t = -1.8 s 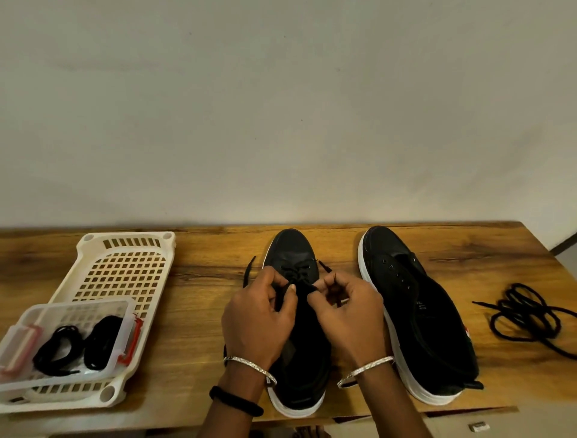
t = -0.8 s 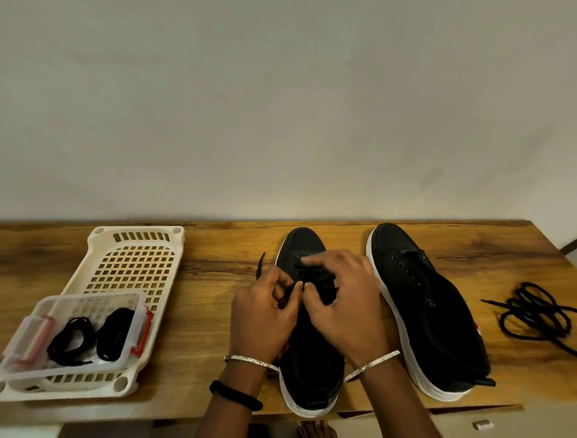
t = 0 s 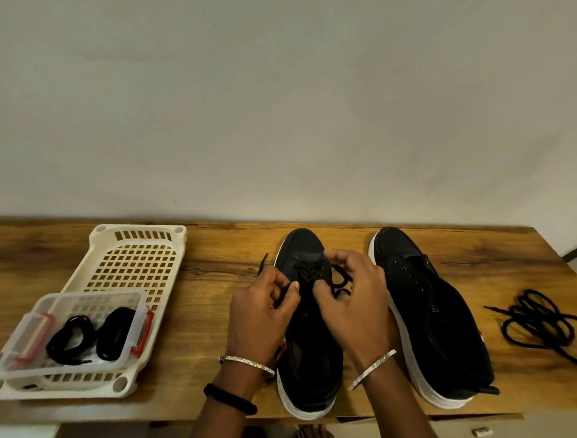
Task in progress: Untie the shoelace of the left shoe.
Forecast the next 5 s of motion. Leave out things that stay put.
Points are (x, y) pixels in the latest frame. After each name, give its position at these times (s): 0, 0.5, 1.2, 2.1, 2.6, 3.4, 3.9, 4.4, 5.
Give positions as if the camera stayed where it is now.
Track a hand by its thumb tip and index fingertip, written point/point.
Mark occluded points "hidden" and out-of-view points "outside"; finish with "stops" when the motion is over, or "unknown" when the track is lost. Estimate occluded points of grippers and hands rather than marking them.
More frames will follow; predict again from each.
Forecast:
left hand: (295, 283)/(288, 291) (295, 281)/(290, 290) (294, 282)/(289, 291) (294, 281)/(289, 291) (294, 281)/(289, 291) (294, 281)/(288, 290) (293, 280)/(288, 292) (299, 285)/(295, 274) (309, 285)/(314, 271)
right hand: (317, 279)/(321, 260) (322, 269)/(324, 272) (306, 281)/(308, 281) (327, 270)/(324, 270) (301, 298)/(302, 285) (300, 293)/(303, 267) (346, 271)/(339, 274) (305, 300)/(316, 281) (326, 291)/(333, 296)

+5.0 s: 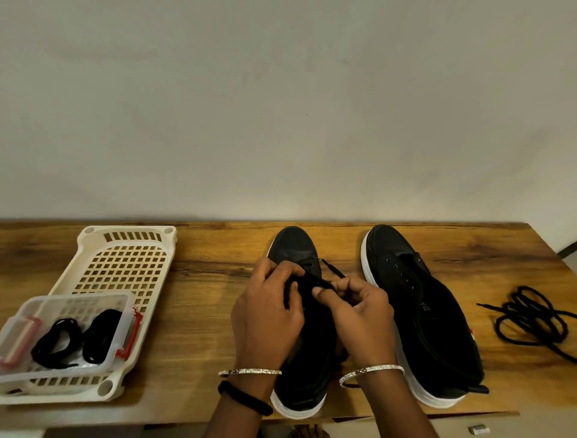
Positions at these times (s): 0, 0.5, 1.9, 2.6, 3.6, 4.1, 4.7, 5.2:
black shoelace: (307, 279) (309, 278) (307, 279) (303, 277) (305, 278) (294, 275) (296, 274) (302, 278)
left hand: (298, 285)/(303, 271) (296, 275)/(293, 277) (307, 289)/(306, 271) (288, 265)/(280, 251) (307, 292)/(305, 282) (257, 262)/(252, 248) (249, 252)/(255, 254) (302, 287)/(297, 274)
right hand: (315, 290)/(322, 296) (317, 288)/(333, 285) (316, 287)/(326, 293) (315, 287)/(324, 294) (313, 287)/(323, 293) (315, 288)/(325, 296) (316, 286)/(325, 295) (315, 285)/(319, 289)

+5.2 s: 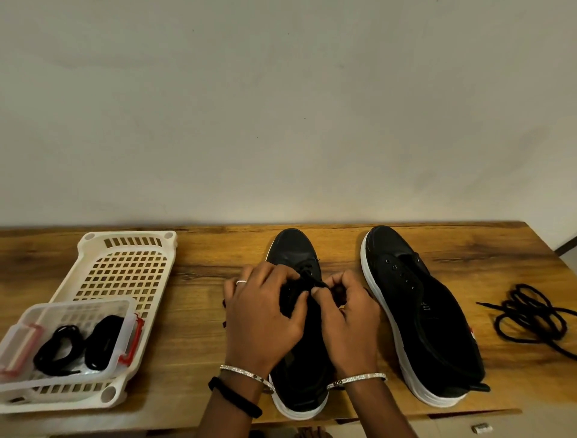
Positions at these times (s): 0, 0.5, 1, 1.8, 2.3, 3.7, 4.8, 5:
left hand: (304, 289)/(297, 277) (306, 289)/(305, 277) (264, 274)/(269, 277) (263, 265)/(260, 262) (306, 296)/(305, 284) (307, 281)/(305, 282) (311, 288)/(308, 288) (272, 266)/(283, 270)

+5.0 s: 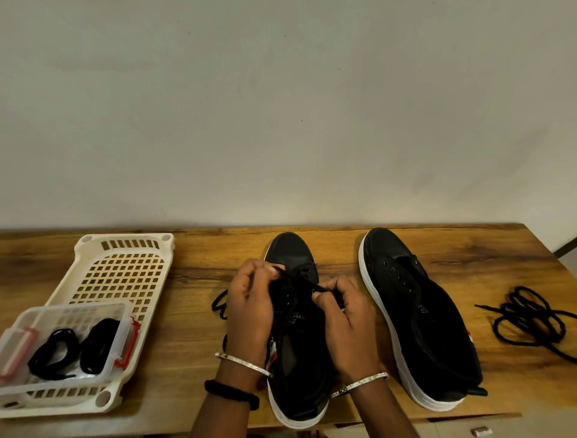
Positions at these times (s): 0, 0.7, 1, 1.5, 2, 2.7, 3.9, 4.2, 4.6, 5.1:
black shoelace: (294, 280) (294, 279) (289, 278) (282, 279) (278, 283) (283, 284) (286, 283) (291, 281) (286, 285) (287, 281)
left hand: (269, 269)/(279, 273) (289, 287)/(278, 274) (281, 288)/(276, 292) (274, 289)/(271, 295) (273, 289)/(269, 293) (272, 288)/(268, 293) (270, 288)/(270, 296) (272, 289)/(272, 296) stops
right hand: (317, 293)/(314, 297) (312, 290)/(312, 285) (312, 272)/(305, 266) (287, 284)/(288, 286) (281, 294)/(288, 279) (299, 279)/(304, 261) (300, 279)/(300, 283) (325, 285)/(331, 285) (288, 295)/(288, 290) (298, 279)/(305, 264)

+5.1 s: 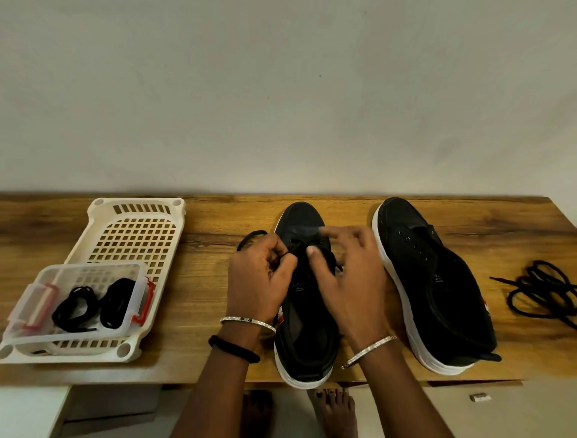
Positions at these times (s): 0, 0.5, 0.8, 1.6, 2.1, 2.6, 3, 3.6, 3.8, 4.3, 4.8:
black shoelace: (301, 246) (303, 246) (299, 249) (298, 249) (304, 246) (309, 244) (318, 246) (310, 244) (304, 242) (313, 244) (300, 241)
left hand: (289, 252)/(288, 260) (285, 254)/(286, 261) (287, 252)/(287, 261) (288, 252)/(288, 260) (286, 254)/(288, 260) (302, 245)/(306, 232) (310, 241)/(308, 219) (284, 234)/(287, 240) (279, 239)/(277, 236) (310, 252)/(307, 243) (270, 235)/(263, 225)
right hand: (312, 244)/(320, 230) (335, 248)/(334, 254) (307, 249)/(311, 235) (297, 255)/(303, 239) (343, 243)/(340, 250) (298, 279)/(317, 248) (334, 255)/(326, 251) stops

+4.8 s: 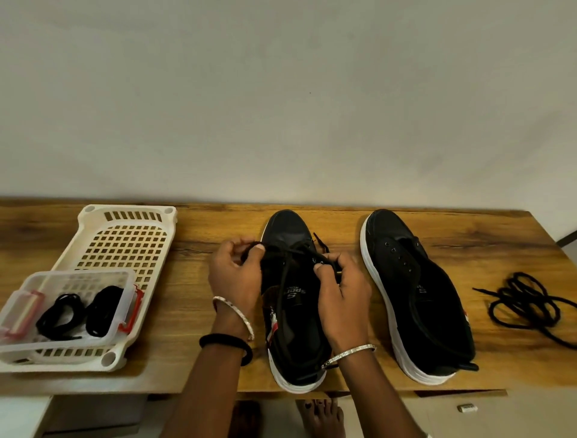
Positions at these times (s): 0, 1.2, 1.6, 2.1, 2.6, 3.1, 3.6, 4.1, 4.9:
black shoelace: (288, 251) (298, 252) (298, 252) (295, 252) (296, 252) (299, 253) (288, 252) (299, 255) (267, 250)
left hand: (259, 244)/(252, 235) (291, 248)/(289, 238) (292, 243)/(294, 247) (285, 244)/(281, 234) (287, 243)/(291, 246) (296, 251)/(292, 242) (263, 238)/(272, 241) (296, 257)/(292, 249) (253, 241)/(242, 229)

